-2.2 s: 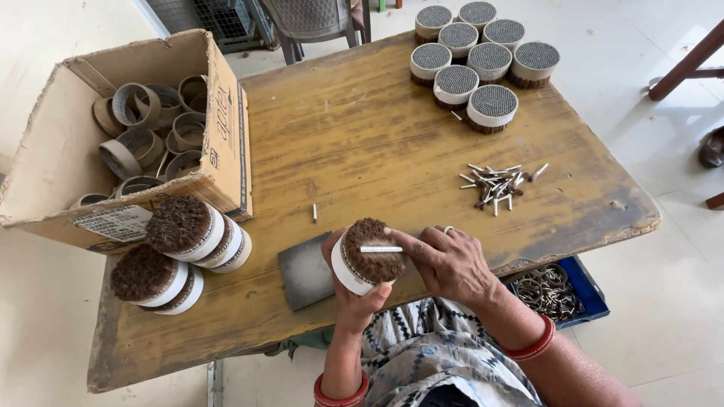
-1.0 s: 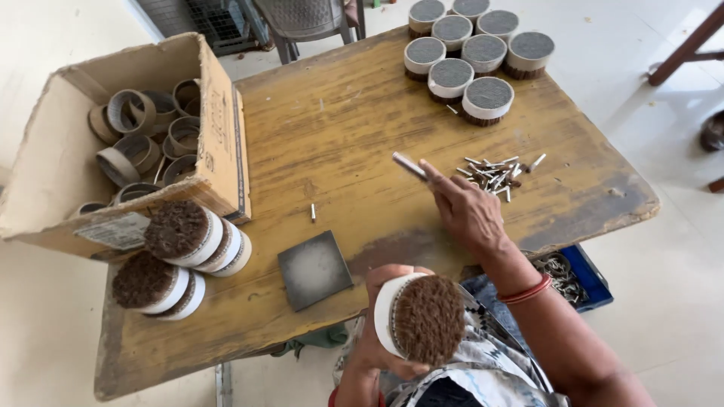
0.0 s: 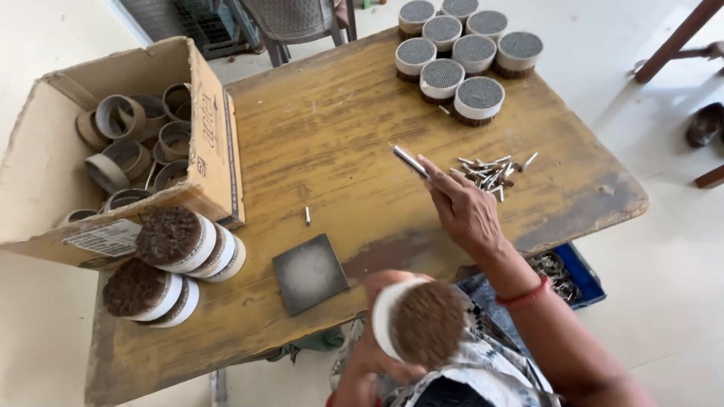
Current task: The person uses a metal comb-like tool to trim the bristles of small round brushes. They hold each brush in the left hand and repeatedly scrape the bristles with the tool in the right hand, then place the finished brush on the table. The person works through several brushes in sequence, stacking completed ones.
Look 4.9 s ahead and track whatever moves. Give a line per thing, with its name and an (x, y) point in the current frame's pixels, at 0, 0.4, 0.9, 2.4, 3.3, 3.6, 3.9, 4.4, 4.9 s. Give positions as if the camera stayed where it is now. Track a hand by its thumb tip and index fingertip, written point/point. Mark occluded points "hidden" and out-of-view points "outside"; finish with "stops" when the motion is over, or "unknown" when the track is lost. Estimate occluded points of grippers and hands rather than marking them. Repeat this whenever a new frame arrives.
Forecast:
metal comb tool: (419, 168) (392, 277) (422, 171) (389, 280) (368, 244) (401, 196) (381, 284) (392, 185) (409, 209)
round brown-bristle brush with white band: (420, 322) (360, 261) (427, 329) (355, 257) (352, 266) (353, 267) (350, 264) (412, 324) (303, 265)
left hand: (428, 370)/(406, 275) (370, 291)/(339, 234) (415, 357)/(391, 267) (361, 294)/(330, 237) (365, 300)/(334, 241) (370, 313)/(342, 247) (363, 297)/(326, 240) (404, 352)/(368, 267) (331, 275)/(272, 253)
right hand: (430, 185)/(422, 155) (422, 274)/(391, 254) (437, 193)/(430, 162) (418, 278)/(389, 255) (389, 256)/(368, 225) (418, 208)/(408, 175) (413, 277)/(379, 259) (409, 217)/(388, 189) (430, 223)/(413, 203)

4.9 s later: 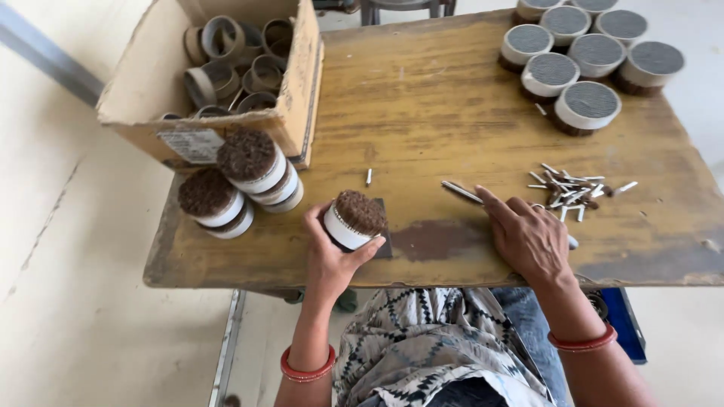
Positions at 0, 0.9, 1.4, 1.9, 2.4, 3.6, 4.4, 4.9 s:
metal comb tool: (471, 196) (473, 200) (467, 200) (476, 201) (480, 201) (648, 167) (635, 177) (642, 177)
round brown-bristle brush with white band: (354, 220) (363, 227) (280, 225) (188, 185) (200, 163) stops
round brown-bristle brush with white band: (586, 107) (586, 107) (586, 107) (586, 107) (586, 107) (586, 107) (568, 101) (503, 127)
round brown-bristle brush with white band: (549, 77) (549, 77) (549, 77) (549, 77) (549, 77) (549, 77) (529, 70) (463, 99)
round brown-bristle brush with white band: (525, 47) (525, 47) (525, 47) (525, 47) (525, 47) (525, 47) (537, 21) (466, 53)
left hand: (377, 238)/(327, 202) (386, 250)/(325, 201) (311, 237)/(250, 210) (229, 193)/(150, 173) (239, 211)/(149, 190) (362, 224)/(346, 178) (614, 74)/outside (541, 95)/(485, 57)
right hand: (488, 215)/(477, 190) (490, 215)/(481, 194) (486, 216)/(480, 198) (492, 218)/(488, 197) (493, 215)/(490, 195) (646, 188)/(664, 170) (647, 196)/(653, 177) (653, 194)/(659, 181)

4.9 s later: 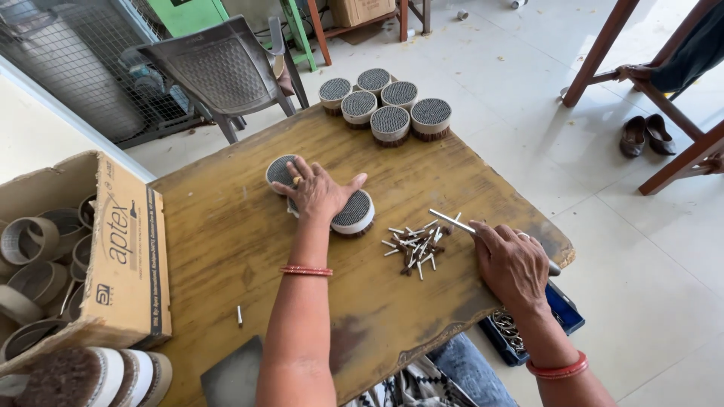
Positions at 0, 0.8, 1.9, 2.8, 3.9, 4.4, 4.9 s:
metal comb tool: (462, 226) (462, 224) (335, 353) (330, 299) (345, 235) (314, 373) (306, 295)
round brown-bristle brush with white band: (353, 213) (341, 310) (316, 329) (313, 341) (324, 381) (298, 353) (299, 362)
round brown-bristle brush with white band: (310, 201) (284, 279) (278, 285) stops
round brown-bristle brush with white band: (285, 173) (247, 256) stops
left hand: (366, 180)/(310, 163) (366, 338)/(336, 276) (302, 372)/(300, 313) (315, 400)/(296, 326) outside/(276, 342) (296, 398)/(274, 335) outside/(271, 346)
right hand: (476, 237)/(474, 225) (475, 234)/(479, 228) (377, 357)/(338, 335) (366, 296)/(345, 272) (354, 272)/(345, 248) (349, 362)/(306, 349) (343, 305)/(327, 292)

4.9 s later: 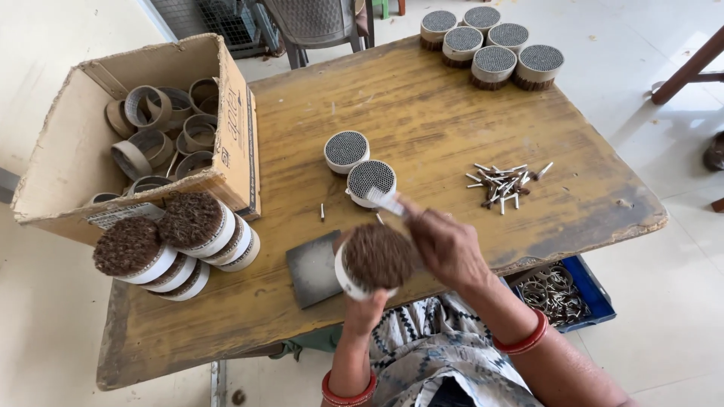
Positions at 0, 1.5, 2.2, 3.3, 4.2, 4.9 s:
metal comb tool: (391, 203) (401, 281) (420, 238) (419, 250) (425, 228) (413, 186)
round brown-bristle brush with white band: (374, 261) (366, 257) (363, 257) (366, 260) (369, 266) (404, 305)
left hand: (387, 299)/(357, 238) (383, 288)/(347, 235) (385, 288)/(348, 237) (379, 291)/(345, 238) (384, 306)/(355, 241) (412, 339)/(388, 260)
right hand: (424, 219)/(413, 203) (430, 275)/(405, 253) (436, 242)/(425, 212) (436, 255)/(424, 223) (442, 234)/(434, 205) (442, 207)/(429, 176)

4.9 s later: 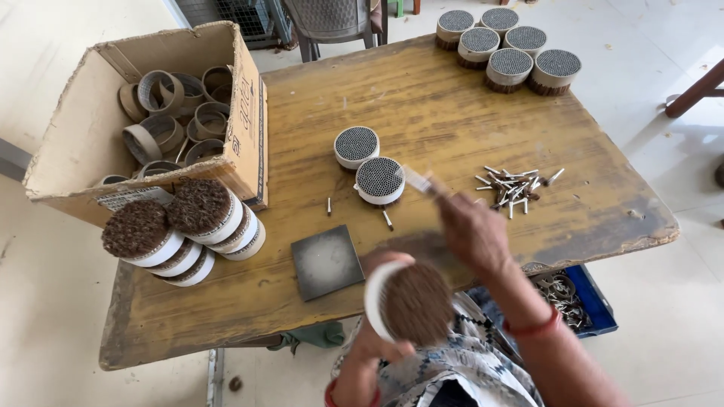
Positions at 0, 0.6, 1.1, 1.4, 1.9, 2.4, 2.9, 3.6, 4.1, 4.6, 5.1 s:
metal comb tool: (423, 184) (408, 285) (427, 196) (409, 285) (403, 250) (402, 288) (397, 256) (404, 290) (436, 184) (403, 288) (391, 253)
round brown-bristle brush with white band: (408, 302) (377, 266) (381, 281) (367, 259) (389, 275) (366, 259) (381, 269) (375, 266) (418, 320) (371, 265) (375, 273)
left hand: (415, 336)/(395, 256) (395, 298)/(363, 236) (383, 312)/(367, 242) (376, 298)/(347, 235) (390, 306)/(371, 240) (376, 293)/(349, 235) (384, 299)/(368, 240) (382, 302)/(359, 238) (402, 340)/(386, 259) (377, 298)/(358, 240) (382, 318)/(371, 246)
right hand: (451, 207)/(440, 176) (434, 278)/(407, 256) (442, 227)/(433, 197) (433, 280)/(412, 254) (426, 259)/(400, 229) (429, 284)/(404, 260) (420, 263)/(393, 237) (433, 285)/(404, 264) (443, 215)/(435, 185) (431, 280)/(403, 259) (415, 252)/(394, 224)

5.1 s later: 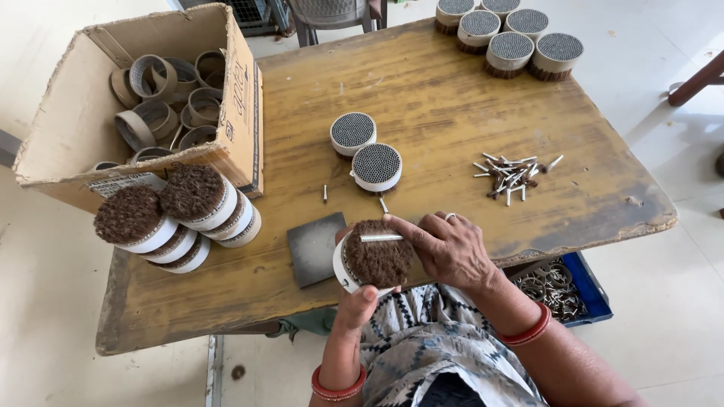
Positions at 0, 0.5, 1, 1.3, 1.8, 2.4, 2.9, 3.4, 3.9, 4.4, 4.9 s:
metal comb tool: (390, 237) (428, 219) (393, 278) (389, 275) (438, 168) (391, 263) (434, 173) (435, 193) (437, 192) stops
round brown-bristle brush with white band: (373, 258) (345, 247) (359, 251) (359, 263) (388, 283) (366, 258) (355, 263) (312, 242) (323, 247) (302, 243) (307, 237)
left hand: (380, 303)/(370, 231) (374, 274)/(338, 225) (358, 287)/(342, 229) (361, 294)/(349, 234) (387, 325)/(379, 249) (377, 291)/(356, 228) (379, 300)/(333, 242) (341, 256)/(286, 220) (346, 269)/(274, 229) (330, 254)/(266, 225) (341, 253)/(290, 213)
right hand: (415, 237)/(393, 209) (440, 235)/(429, 203) (433, 275)/(392, 252) (419, 267)/(386, 246) (449, 194)/(443, 158) (421, 262)/(389, 240) (452, 192)/(443, 162) (456, 204)/(444, 183) (455, 205)/(444, 187) (458, 204)/(450, 187) (459, 205)/(453, 187)

